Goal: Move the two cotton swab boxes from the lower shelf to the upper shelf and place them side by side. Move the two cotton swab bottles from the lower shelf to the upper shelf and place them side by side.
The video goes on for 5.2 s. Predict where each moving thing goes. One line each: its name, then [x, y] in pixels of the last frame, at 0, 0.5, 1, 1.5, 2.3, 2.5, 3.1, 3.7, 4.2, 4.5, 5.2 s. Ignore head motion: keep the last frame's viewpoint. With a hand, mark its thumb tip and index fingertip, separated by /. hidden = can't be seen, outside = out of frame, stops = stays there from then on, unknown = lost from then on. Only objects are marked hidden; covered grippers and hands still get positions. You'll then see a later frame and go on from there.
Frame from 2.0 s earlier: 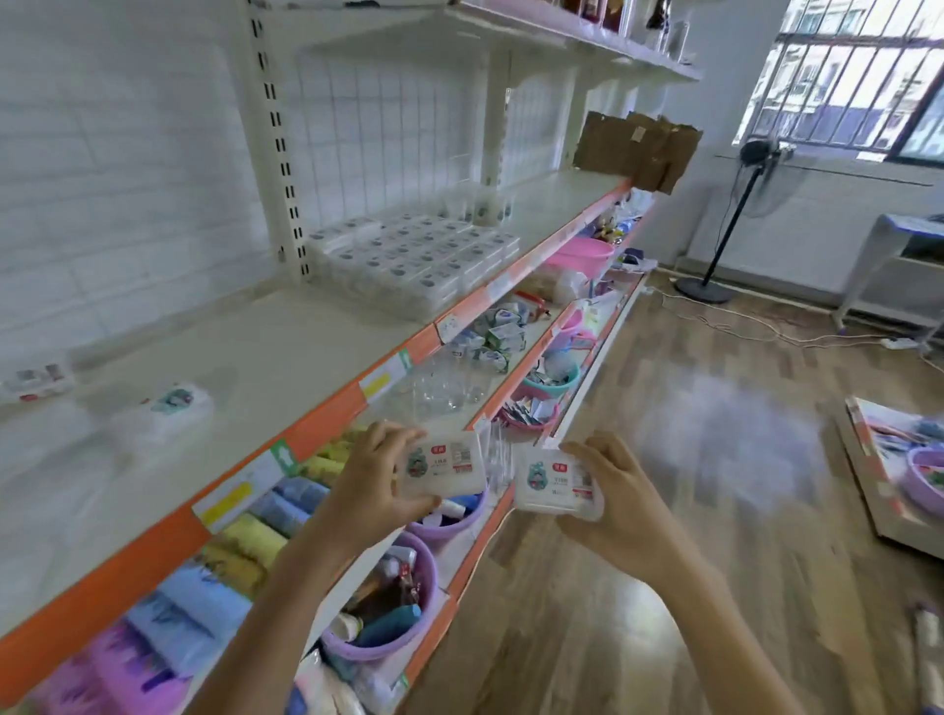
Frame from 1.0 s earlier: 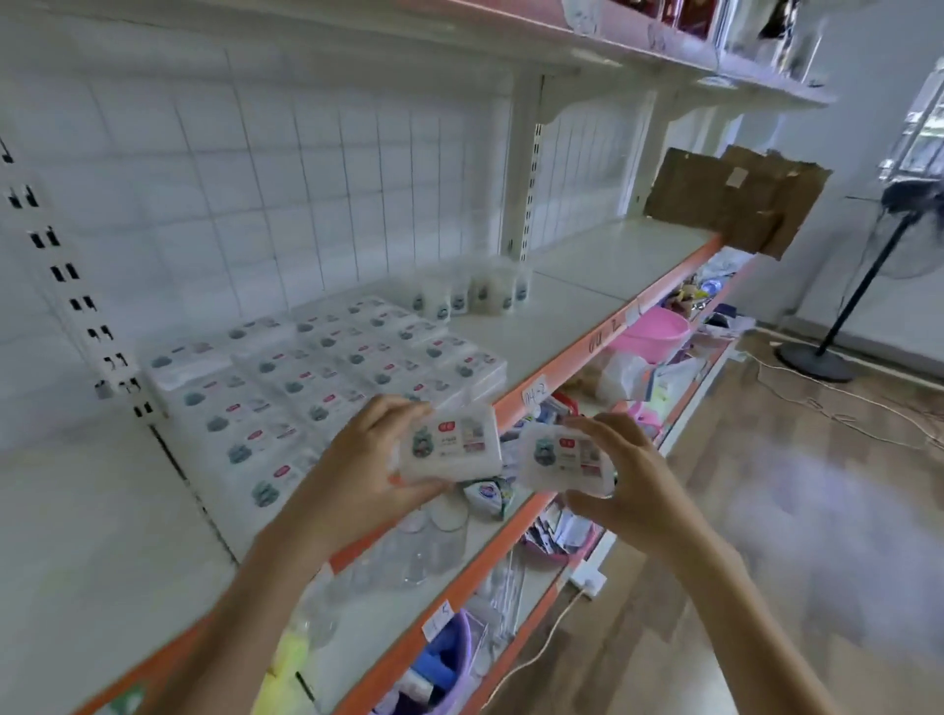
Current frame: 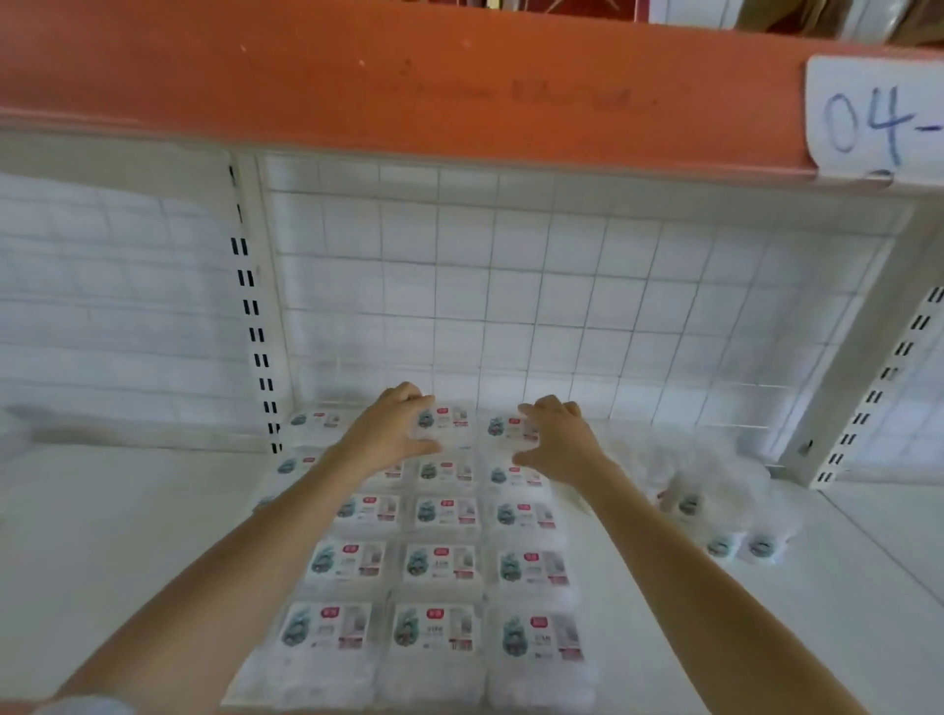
left hand: [447, 441]/[435, 390] [448, 442]/[440, 403] [442, 440]/[436, 393] [354, 625]/[347, 587] unknown
right hand: [513, 453]/[521, 404] [507, 444]/[515, 418] [501, 449]/[521, 405] [451, 654]/[463, 607] unknown

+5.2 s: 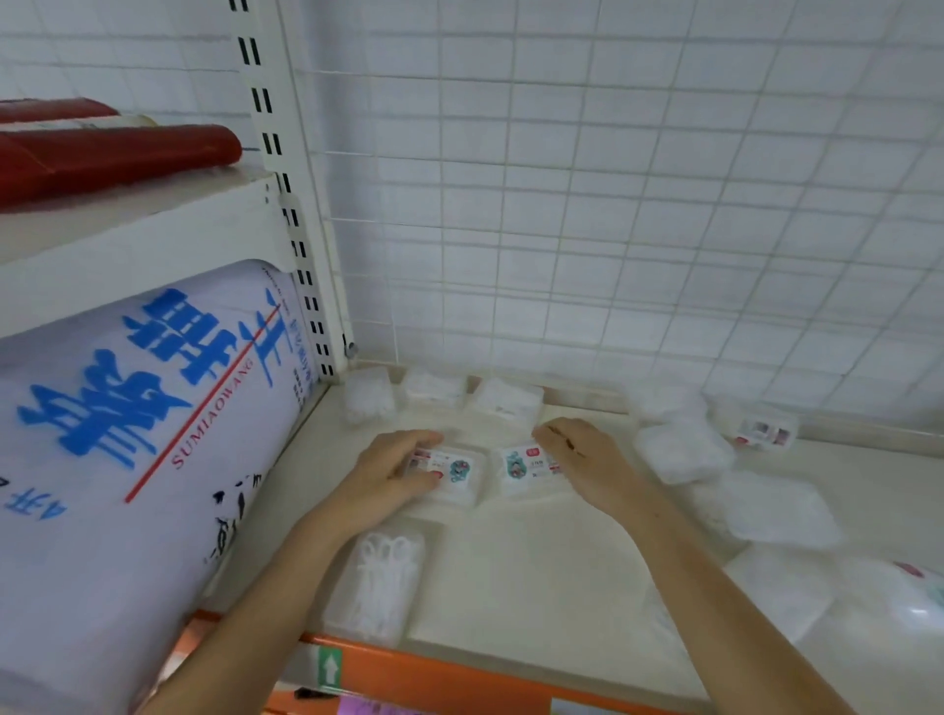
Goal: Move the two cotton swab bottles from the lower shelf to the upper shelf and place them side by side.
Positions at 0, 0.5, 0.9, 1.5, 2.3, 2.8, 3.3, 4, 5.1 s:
clear rectangular cotton swab box: [447, 472] [452, 477] [453, 467] [446, 457] [450, 450] [718, 620] outside outside outside
clear rectangular cotton swab box: [529, 466] [532, 466] [540, 460] [538, 461] [534, 451] [914, 706] hidden hidden outside
left hand: [439, 481]/[448, 439] [407, 479]/[479, 453] [484, 490]/[470, 439] [454, 493]/[438, 429] [442, 479]/[440, 410] [685, 674]/[721, 554] unknown
right hand: [536, 429]/[534, 448] [542, 499]/[522, 435] [552, 486]/[528, 426] [543, 485]/[535, 419] [533, 479]/[544, 412] outside unknown

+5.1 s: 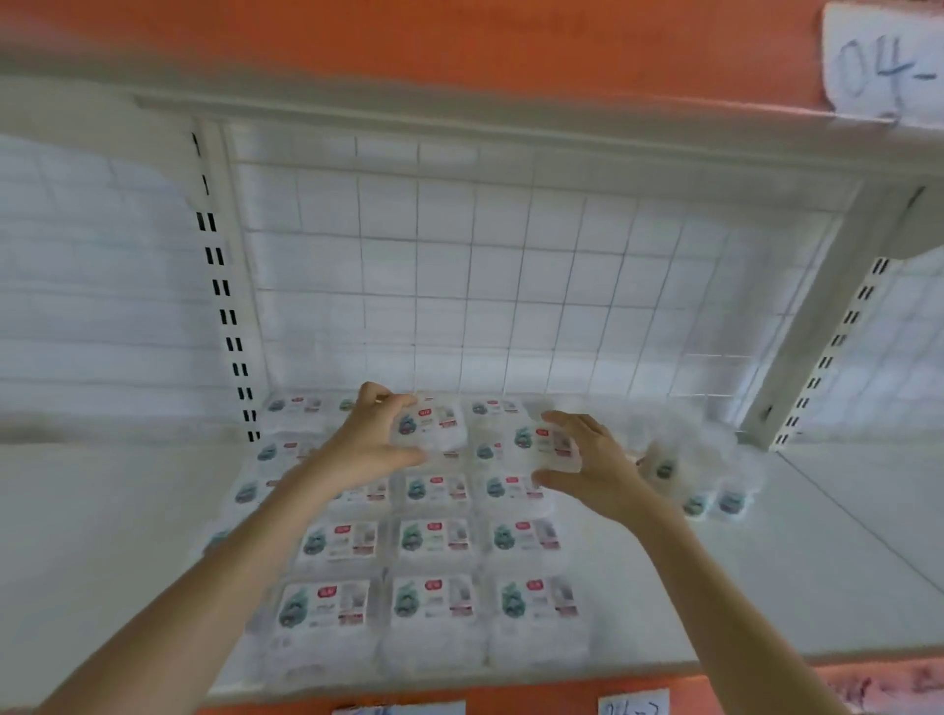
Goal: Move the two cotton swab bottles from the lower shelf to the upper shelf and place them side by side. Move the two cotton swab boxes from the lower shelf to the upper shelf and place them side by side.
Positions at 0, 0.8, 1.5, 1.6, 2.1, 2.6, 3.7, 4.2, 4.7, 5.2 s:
clear rectangular cotton swab box: [543, 445] [506, 439] stops
round cotton swab bottle: outside outside outside outside outside outside outside outside outside [0, 439]
left hand: [434, 448]/[421, 390] [441, 460]/[423, 413] [438, 456]/[420, 410] [439, 456]/[419, 410] [438, 454]/[407, 396] outside unknown
right hand: [532, 472]/[542, 410] [507, 459]/[512, 424] [502, 456]/[506, 424] [503, 455]/[506, 422] [492, 448]/[512, 395] outside/[383, 665] unknown

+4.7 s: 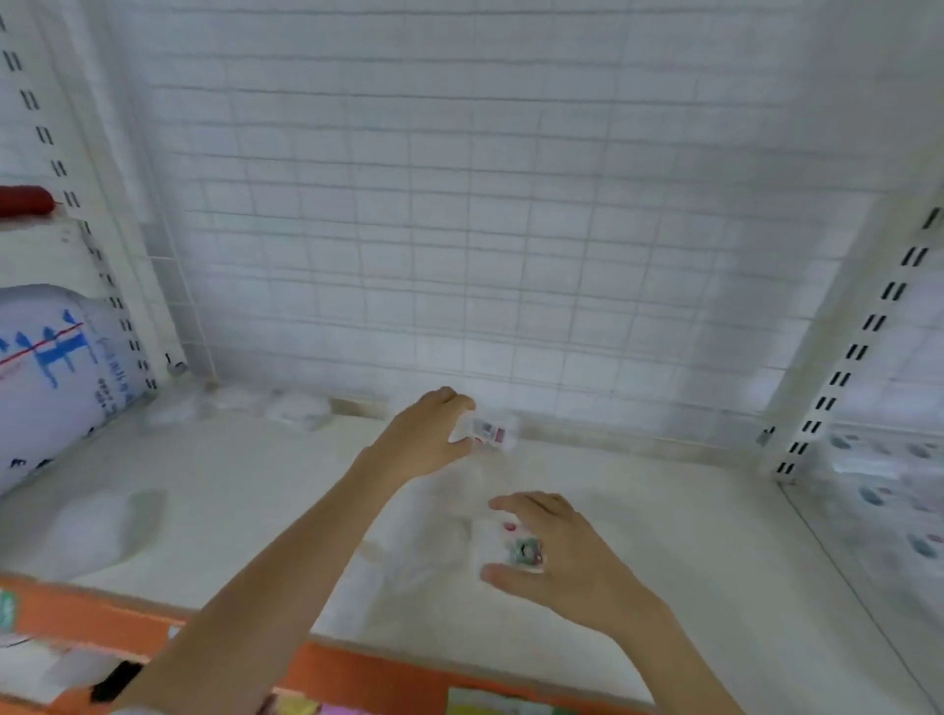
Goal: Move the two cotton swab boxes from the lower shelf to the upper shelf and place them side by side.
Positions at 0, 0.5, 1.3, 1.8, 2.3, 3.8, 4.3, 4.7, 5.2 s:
round cotton swab bottle: [490, 431] [518, 432] [504, 446] [514, 455] [552, 478] hidden outside outside outside
round cotton swab bottle: [510, 545] [585, 485] [581, 498] [573, 489] [652, 571] hidden outside outside outside
left hand: [474, 434]/[475, 399] [504, 442]/[512, 407] [509, 402]/[510, 420] [509, 428]/[519, 414] [573, 450]/[580, 432] unknown
right hand: [478, 566]/[482, 496] [543, 486]/[562, 474] [556, 463]/[565, 475] [582, 467]/[577, 464] [662, 537]/[666, 528] unknown

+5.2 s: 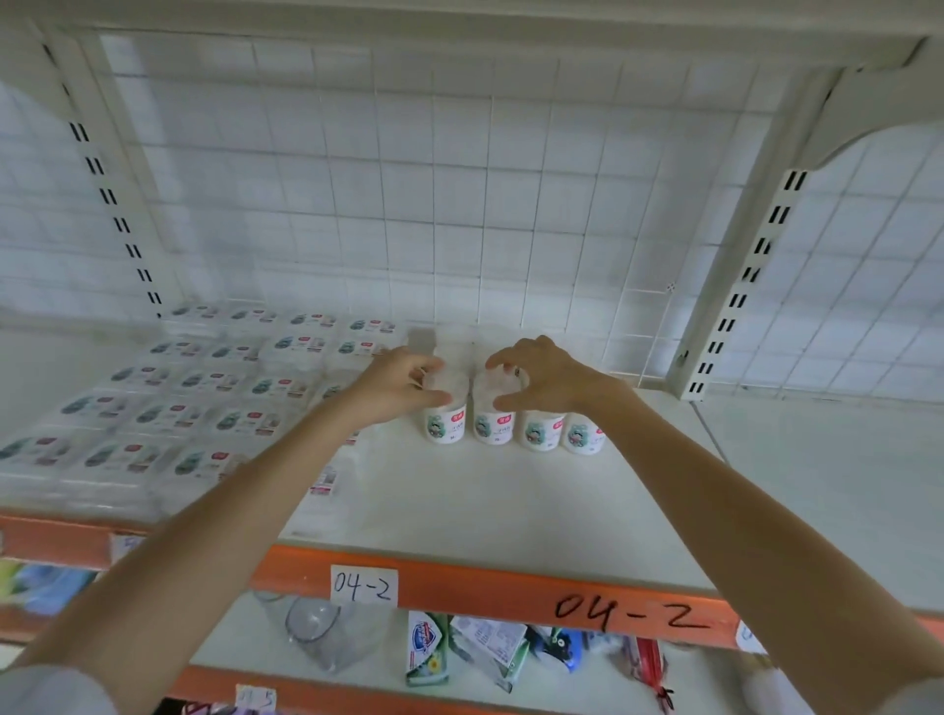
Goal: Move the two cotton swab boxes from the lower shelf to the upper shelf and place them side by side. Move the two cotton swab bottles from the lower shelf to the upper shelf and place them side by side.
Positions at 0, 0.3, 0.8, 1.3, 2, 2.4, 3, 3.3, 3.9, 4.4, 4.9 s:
round cotton swab bottle: [494, 407] [493, 408] [487, 409] [485, 410] [496, 426] [496, 426] [496, 426] [496, 426] hidden hidden hidden
left hand: [451, 398]/[445, 364] [460, 393]/[446, 360] [458, 394]/[446, 358] [458, 394]/[447, 355] [563, 406]/[559, 373] [561, 407]/[560, 377] [524, 414]/[520, 377] [466, 606]/[458, 578] outside unknown
right hand: [491, 399]/[483, 362] [485, 394]/[485, 368] [481, 394]/[493, 370] [491, 378]/[498, 358] [588, 399]/[583, 386] [584, 397]/[587, 387] [583, 439]/[590, 411] [560, 630]/[562, 580] outside unknown

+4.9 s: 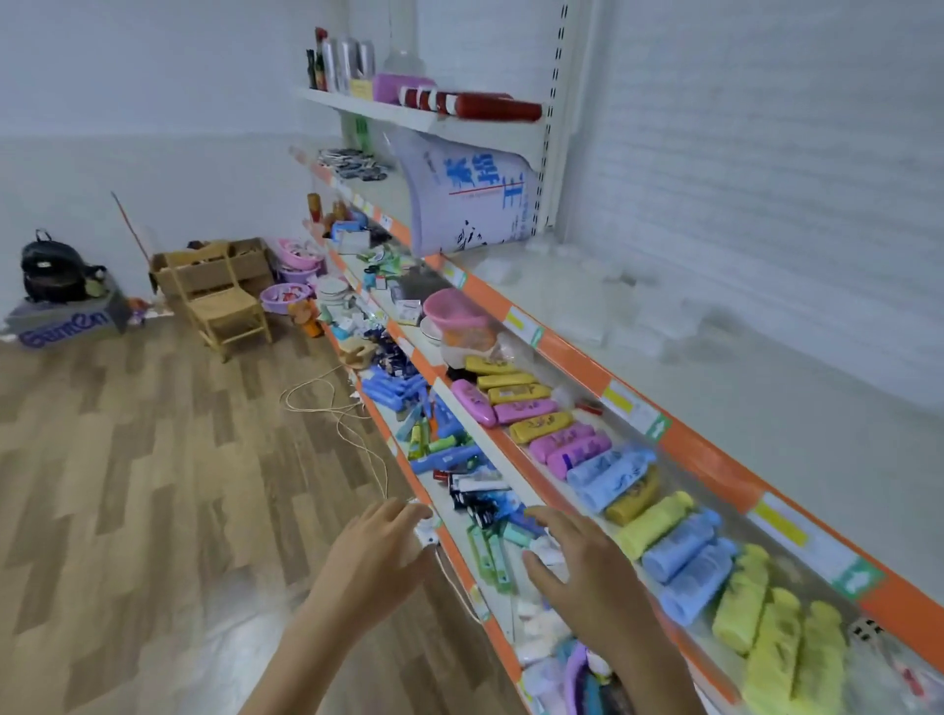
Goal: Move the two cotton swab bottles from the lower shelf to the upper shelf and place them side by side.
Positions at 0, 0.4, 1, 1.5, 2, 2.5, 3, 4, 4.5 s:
clear rectangular cotton swab box: hidden hidden [652, 281] [640, 275] [643, 295] [644, 299] [691, 310] outside outside
clear rectangular cotton swab box: hidden [646, 285] [652, 296] [694, 294] [683, 306] [683, 309] [721, 374] outside outside
left hand: [438, 537]/[439, 501] [515, 349]/[519, 330] [631, 298]/[654, 269] [633, 253]/[640, 274] [632, 299]/[653, 287] [631, 310]/[655, 290] [662, 318]/[719, 296] outside outside
right hand: [522, 540]/[519, 494] [580, 353]/[577, 340] [654, 326]/[662, 301] [721, 296]/[704, 309] [704, 309]/[708, 312] [668, 334]/[710, 316] [689, 391]/[765, 376] outside outside

